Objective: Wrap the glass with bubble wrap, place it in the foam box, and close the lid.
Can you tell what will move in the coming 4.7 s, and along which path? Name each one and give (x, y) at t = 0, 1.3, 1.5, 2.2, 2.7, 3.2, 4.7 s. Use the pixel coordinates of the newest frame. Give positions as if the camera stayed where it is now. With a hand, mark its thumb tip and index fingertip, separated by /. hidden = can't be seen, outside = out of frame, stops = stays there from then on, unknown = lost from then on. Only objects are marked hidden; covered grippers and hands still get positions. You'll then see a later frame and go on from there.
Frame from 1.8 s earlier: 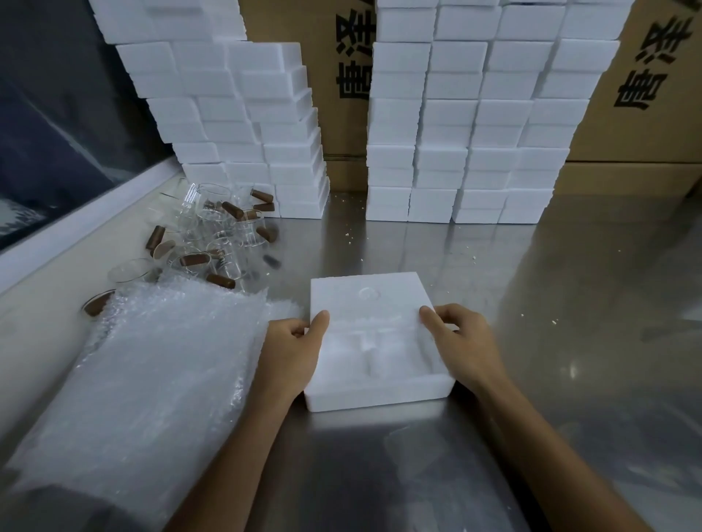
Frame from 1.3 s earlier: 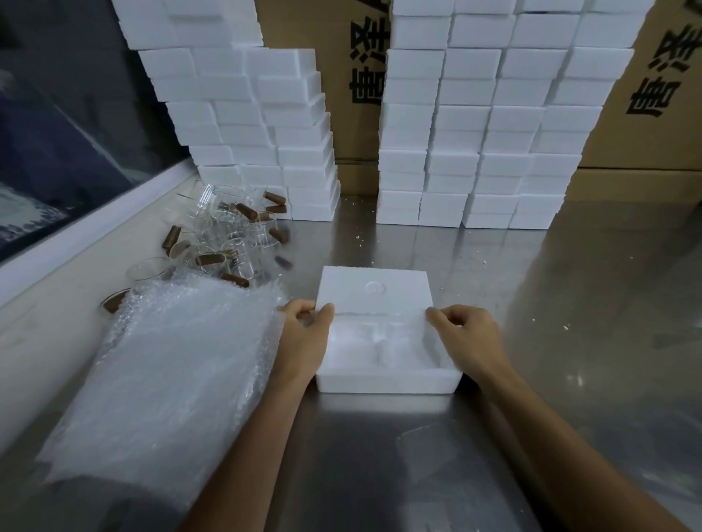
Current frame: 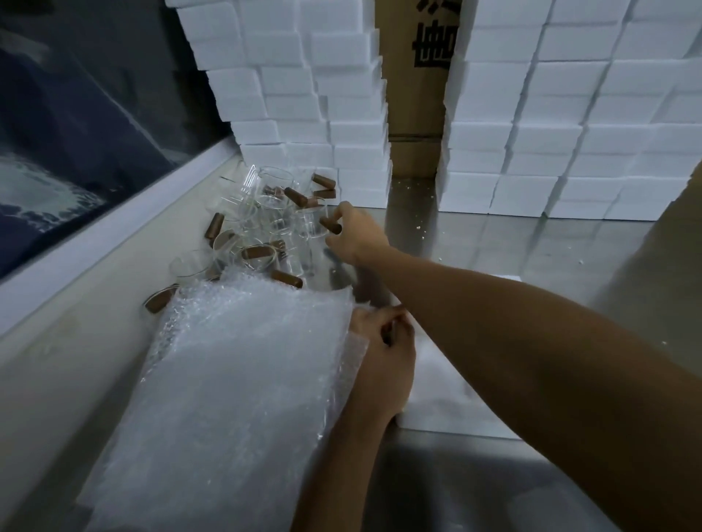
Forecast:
glass cup with wooden handle: (275, 189) (329, 198) (412, 229) (519, 343) (542, 348) (544, 352) (640, 324)
bubble wrap bag: (230, 400) (230, 400) (230, 400) (230, 400) (230, 400) (238, 404) (428, 308)
left hand: (398, 308)/(394, 306) (404, 307)/(410, 299) (406, 299)/(412, 303) (508, 367)/(481, 286) (412, 325)/(401, 281) (326, 350)/(317, 356) (424, 334)/(425, 320)
right hand: (328, 235)/(331, 221) (369, 210)/(375, 206) (468, 244)/(472, 233) (561, 374)/(574, 310) (537, 381)/(581, 312) (538, 380)/(583, 319) (564, 360)/(648, 358)

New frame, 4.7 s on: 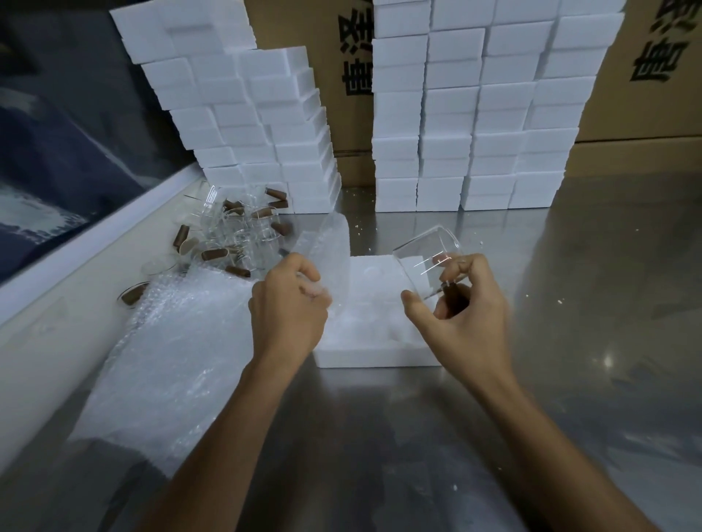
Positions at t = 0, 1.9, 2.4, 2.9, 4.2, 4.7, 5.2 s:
glass cup with wooden handle: (429, 261) hidden hidden (368, 263) (370, 285) (360, 285) (369, 290)
bubble wrap bag: (313, 269) (368, 280) (390, 291) (412, 296) (398, 247) (383, 247) (363, 268)
left hand: (324, 293)/(319, 281) (447, 320)/(474, 275) (357, 227)/(363, 234) (377, 258)/(374, 252) (377, 238)/(377, 248) (323, 239)/(345, 240) (319, 234)/(351, 233)

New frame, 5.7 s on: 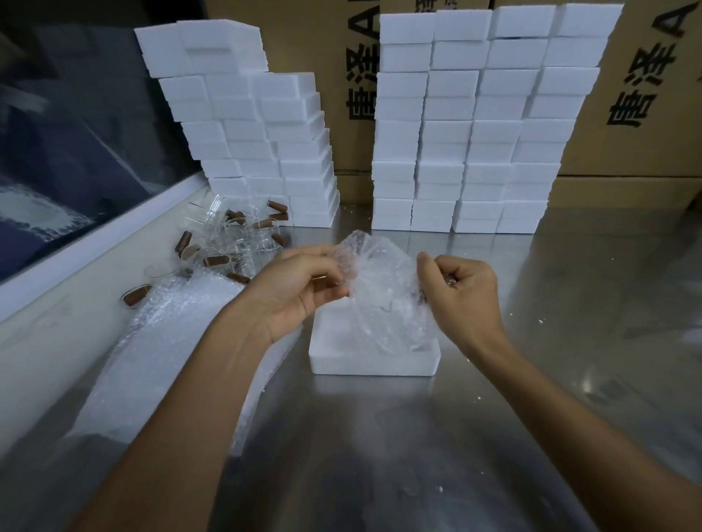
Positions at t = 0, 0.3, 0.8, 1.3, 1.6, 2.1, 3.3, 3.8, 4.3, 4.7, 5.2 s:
glass cup with wooden handle: (384, 296) (391, 298) (404, 287) (391, 278) (382, 283) (385, 298) (379, 302) (398, 301) (380, 283) (379, 280) (352, 308)
bubble wrap bag: (384, 292) (394, 293) (409, 285) (397, 272) (393, 278) (393, 300) (386, 304) (411, 306) (386, 283) (385, 280) (359, 308)
left hand: (342, 281)/(354, 261) (377, 269)/(376, 258) (445, 298)/(404, 326) (419, 251)/(396, 236) (396, 262)/(389, 270) (396, 239)/(389, 272) (377, 261)/(400, 272) (392, 301)/(392, 281) (386, 304)/(370, 256) (378, 308)/(364, 241) (356, 324)/(341, 273)
right hand: (425, 255)/(426, 302) (427, 251)/(430, 296) (451, 227)/(451, 274) (438, 220)/(435, 267) (414, 255)/(411, 247) (388, 304)/(402, 321) (373, 303)/(379, 307) (410, 267)/(379, 282) (427, 277)/(420, 278) (428, 276)/(427, 268) (389, 298)/(396, 280)

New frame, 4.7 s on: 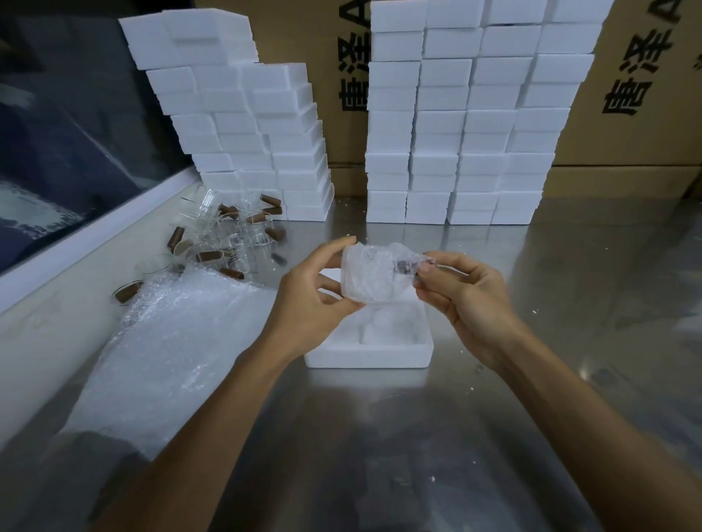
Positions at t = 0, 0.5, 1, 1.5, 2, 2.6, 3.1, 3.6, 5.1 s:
white foam box lid: (366, 284) (366, 284) (366, 284) (366, 284) (366, 284) (369, 249) (370, 300) (371, 308) (371, 310)
white foam box base: (369, 338) (369, 338) (369, 338) (369, 338) (369, 338) (369, 338) (369, 338) (369, 338) (367, 356)
glass cup with wooden handle: (370, 273) (344, 301) (339, 315) (340, 315) (342, 315) (342, 315) hidden hidden hidden
bubble wrap bag: (376, 273) (351, 301) (347, 315) (349, 315) (351, 316) (351, 316) hidden hidden hidden
left hand: (370, 301)/(355, 233) (349, 317)/(333, 267) (350, 334)/(331, 285) (347, 327)/(330, 284) (348, 304)/(325, 281) (298, 229)/(306, 242) (316, 282)/(313, 282) (322, 294)/(315, 293) (324, 296)/(319, 305)
right hand: (420, 268)/(419, 260) (381, 291)/(388, 273) (387, 311)/(389, 299) (391, 315)/(390, 306) (400, 301)/(400, 288) (436, 249)/(440, 237) (425, 283)/(419, 282) (422, 295)/(423, 289) (419, 292)/(417, 274)

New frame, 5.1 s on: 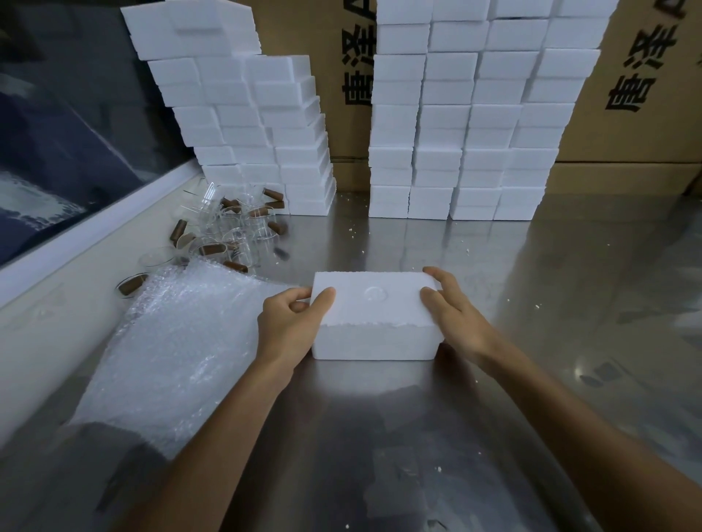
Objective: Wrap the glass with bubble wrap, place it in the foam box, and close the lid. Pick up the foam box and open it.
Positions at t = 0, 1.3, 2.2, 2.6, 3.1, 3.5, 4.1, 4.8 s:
white foam box lid: (376, 304) (379, 292) (380, 272) (379, 269) (363, 247) (346, 211) (351, 198) (349, 176)
white foam box base: (375, 348) (377, 330) (378, 300) (376, 292) (358, 272) (339, 228) (341, 215) (339, 192)
left hand: (329, 289)/(325, 298) (344, 282)/(334, 294) (403, 284)/(332, 274) (400, 282)/(342, 268) (338, 240)/(344, 255) (346, 274)/(346, 277) (351, 276)/(348, 279) (356, 281)/(353, 295)
right hand: (425, 286)/(422, 268) (404, 353)/(420, 284) (388, 327)/(419, 282) (381, 321)/(415, 282) (380, 300)/(375, 247) (366, 257)/(351, 218) (363, 241)/(353, 203) (356, 204)/(352, 186)

